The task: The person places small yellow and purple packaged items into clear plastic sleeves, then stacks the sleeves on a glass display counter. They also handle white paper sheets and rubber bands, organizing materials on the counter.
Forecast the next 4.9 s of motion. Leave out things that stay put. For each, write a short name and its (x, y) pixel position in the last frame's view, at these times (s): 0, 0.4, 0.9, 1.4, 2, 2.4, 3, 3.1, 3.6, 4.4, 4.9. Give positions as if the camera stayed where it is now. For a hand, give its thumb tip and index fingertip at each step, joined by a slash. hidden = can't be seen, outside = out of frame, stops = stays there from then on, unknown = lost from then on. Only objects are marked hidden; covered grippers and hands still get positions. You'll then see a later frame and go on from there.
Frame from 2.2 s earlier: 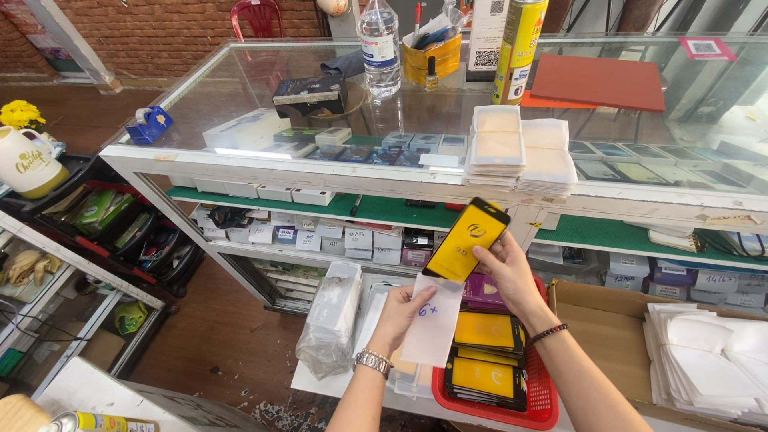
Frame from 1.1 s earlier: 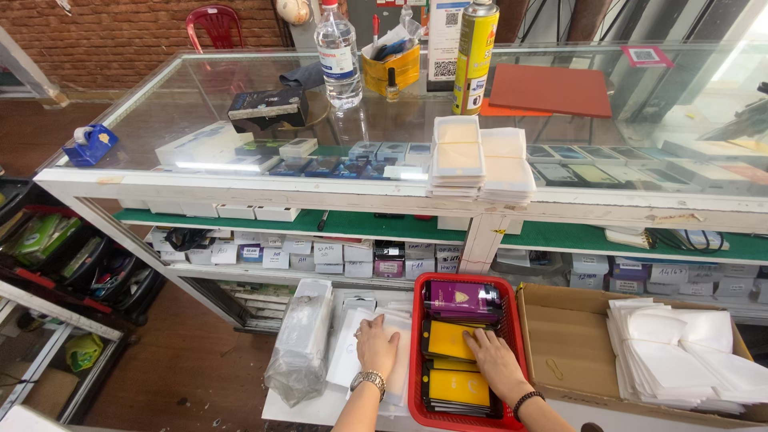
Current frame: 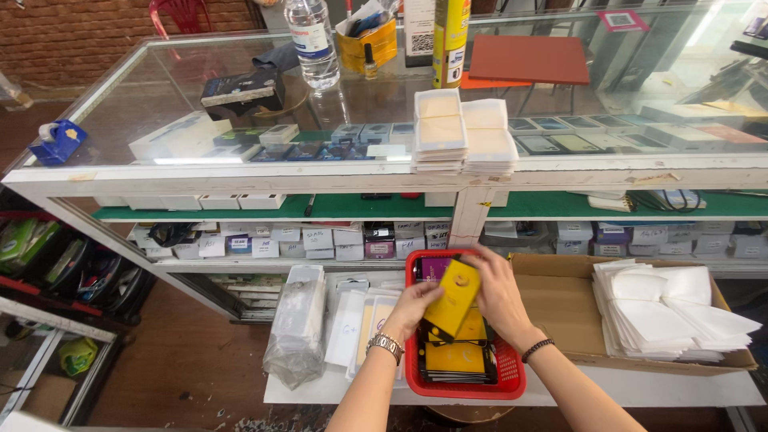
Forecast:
yellow and black screen protector: (452, 298) (412, 285) (412, 253) (446, 220) (439, 251) (383, 326) (365, 326) stops
translucent white sleeve marked 6+: hidden (338, 302) (341, 276) (412, 297) (418, 313) (383, 323) (365, 324) stops
yellow and black screen protector: hidden hidden (449, 316) (449, 316) (449, 316) (449, 316) (438, 312) (441, 316) (451, 282) (443, 225) (442, 243)
translucent white sleeve: hidden hidden hidden hidden hidden hidden hidden (327, 290) (374, 278) (426, 297) (424, 310)
left hand: (447, 283)/(453, 281) (346, 289)/(334, 287) (337, 266)/(329, 257) (411, 280)/(415, 278) (417, 288)/(425, 292) (381, 287)/(373, 283) (343, 292)/(328, 289) (342, 298)/(327, 292) (370, 260)/(370, 256) (427, 291)/(427, 288) (416, 286)/(424, 285)
right hand: (480, 284)/(470, 256) (426, 269)/(427, 263) (425, 241)/(424, 233) (469, 216)/(471, 210) (455, 241)/(460, 213) (429, 288)/(428, 271) (443, 320)/(433, 288) (446, 322)/(436, 293) (447, 270)/(442, 262) (453, 237)/(468, 205) (450, 253)/(457, 223)

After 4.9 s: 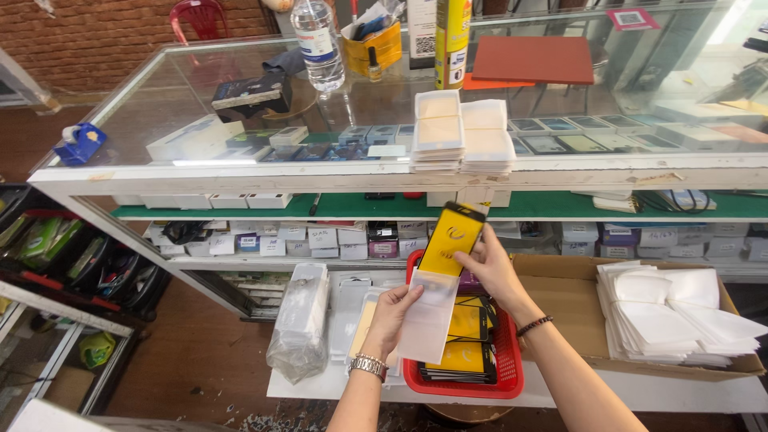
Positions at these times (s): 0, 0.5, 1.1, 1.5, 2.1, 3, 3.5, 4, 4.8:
yellow and black screen protector: (451, 246) (427, 319) (441, 330) (452, 331) (447, 327) (386, 324) (372, 327) (378, 308) hidden
translucent white sleeve: (428, 316) (432, 318) (451, 326) (464, 325) (459, 324) (379, 322) (348, 322) (354, 300) hidden
red plastic basket: (462, 326) (462, 326) (462, 323) (475, 325) (490, 324) (484, 315) stops
cardboard box of white sleeves: (626, 316) (626, 316) (625, 313) (633, 307) (653, 309) (634, 303) stops
stack of sleeved screen protectors: hidden hidden hidden hidden hidden (361, 342) (321, 318) (339, 303) (335, 288)
left hand: (420, 289)/(429, 289) (432, 284)/(436, 283) (448, 288)/(441, 292) (462, 288)/(452, 291) (447, 285)/(438, 286) (370, 286)/(374, 287) (329, 316)/(303, 299) (341, 286)/(341, 285) (332, 274)/(349, 277)
right hand: (457, 255)/(465, 224) (451, 275)/(445, 262) (510, 327)/(528, 285) (527, 320)/(535, 279) (534, 321)/(554, 285) (379, 337)/(394, 300) (340, 330)/(376, 311) (338, 304)/(379, 289) (341, 312)/(347, 288)

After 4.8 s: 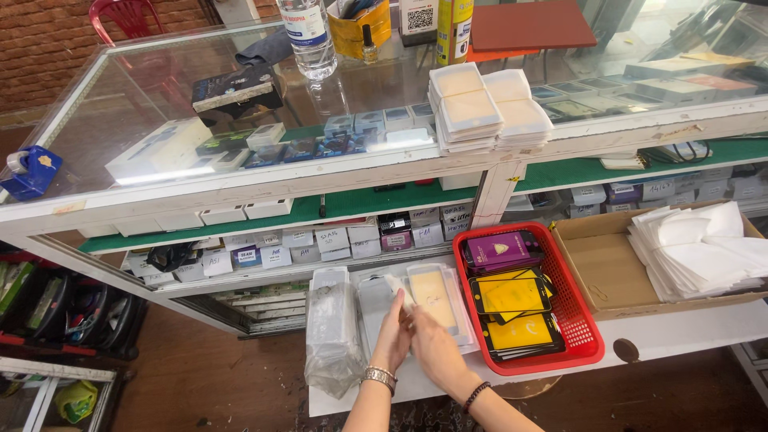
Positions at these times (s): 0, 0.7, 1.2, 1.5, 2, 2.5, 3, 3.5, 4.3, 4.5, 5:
stack of sleeved screen protectors: (402, 306) (378, 332) (373, 349) (377, 349) (379, 333) (377, 346) (381, 352) (376, 351) (370, 348) (370, 351) (374, 353)
left hand: (398, 290)/(412, 291) (382, 315)/(394, 318) (375, 319)/(389, 325) (377, 317)/(393, 321) (379, 313)/(390, 311) (381, 316)/(401, 324) (378, 334)/(394, 324) (380, 336)/(398, 328) (372, 339)/(387, 327) (368, 322)/(390, 329) (377, 348)/(389, 340)
right hand: (417, 334)/(417, 304) (400, 360)/(401, 327) (413, 354)/(413, 325) (421, 348)/(422, 317) (417, 341)/(434, 309) (423, 344)/(426, 317) (432, 347)/(442, 319) (401, 353)/(414, 328) (431, 345)/(433, 319) (394, 361)/(392, 336) (417, 345)/(443, 323)

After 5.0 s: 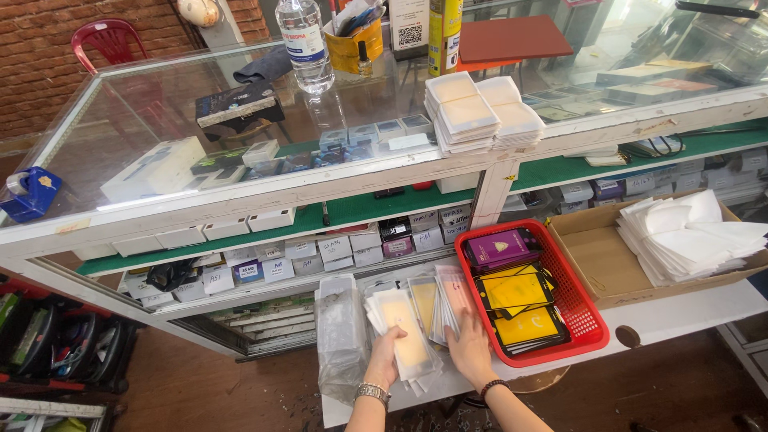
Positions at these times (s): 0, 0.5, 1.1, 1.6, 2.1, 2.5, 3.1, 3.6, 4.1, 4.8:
stack of sleeved screen protectors: (402, 334) (411, 339) (413, 341) (393, 330) (396, 341) (390, 343) (388, 341) (388, 341) (385, 342) (377, 334)
left hand: (406, 328)/(415, 322) (415, 328)/(421, 325) (418, 333)/(423, 325) (393, 317)/(399, 311) (395, 324)/(407, 314) (372, 312)/(397, 314) (381, 311)/(398, 314) (386, 326)/(396, 315) (386, 325)/(401, 316) (380, 319)/(394, 314)
right hand: (443, 323)/(466, 301) (453, 324)/(470, 314) (441, 317)/(463, 289) (438, 330)/(440, 295) (417, 334)/(424, 307) (419, 342)/(416, 314) (426, 331)/(429, 307) (435, 332)/(442, 294) (407, 334)/(415, 309) (399, 335)/(404, 313)

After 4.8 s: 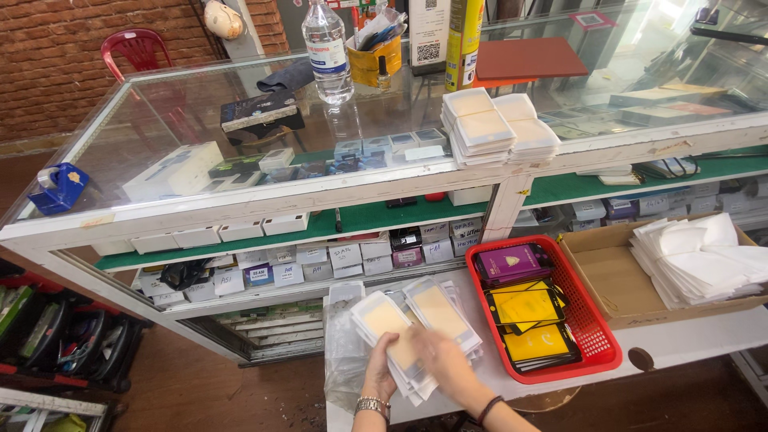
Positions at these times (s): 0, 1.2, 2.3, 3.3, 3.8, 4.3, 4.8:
stack of sleeved screen protectors: (392, 340) (399, 347) (410, 334) (441, 289) (452, 279) (581, 253) (635, 233)
left hand: (396, 324)/(409, 321) (386, 324)/(403, 323) (412, 321)/(418, 320) (442, 303)/(422, 261) (459, 285)/(442, 264) (579, 238)/(576, 240) (630, 215)/(631, 223)
right hand: (415, 342)/(420, 320) (413, 356)/(413, 328) (419, 340)/(422, 313) (481, 274)/(469, 264) (474, 272)/(459, 265) (634, 228)/(626, 224) (662, 245)/(660, 237)

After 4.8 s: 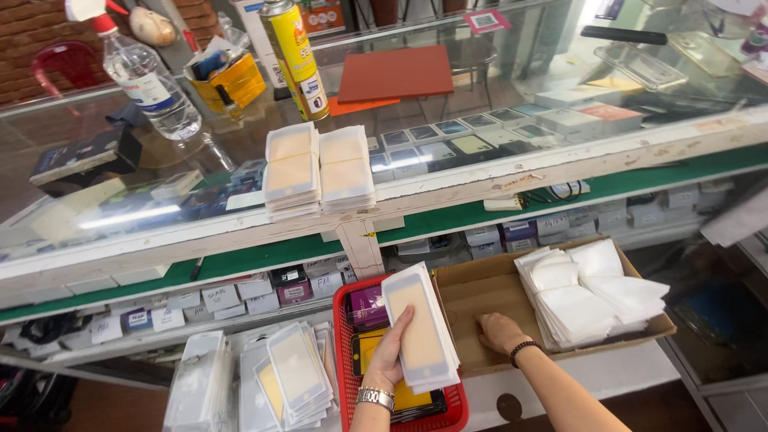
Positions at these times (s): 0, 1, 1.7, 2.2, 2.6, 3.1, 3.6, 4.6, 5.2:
stack of sleeved screen protectors: (420, 326) (402, 355) (354, 346) (287, 355) (296, 368) (304, 367) (292, 369) (235, 356) (232, 374)
thin rubber band: (486, 324) (446, 305) (352, 343) (291, 335) (303, 346) (316, 344) (305, 347) (238, 345) (234, 368)
single sleeved screen protector: hidden hidden hidden hidden hidden hidden (321, 395) (253, 389) (355, 394)
left hand: (409, 307)/(426, 308) (400, 336)/(407, 326) (341, 325)/(350, 308) (246, 336)/(303, 311) (267, 339)/(313, 322) (294, 340)/(297, 321) (282, 347)/(278, 326) (217, 334)/(246, 321) (207, 370)/(235, 338)
right hand: (469, 333)/(474, 319) (470, 226)/(428, 268) (353, 324)/(358, 302) (327, 422)/(299, 388) outside/(325, 410) outside/(355, 408) (355, 398)/(362, 394) (283, 416)/(289, 408) (393, 396)/(370, 381)

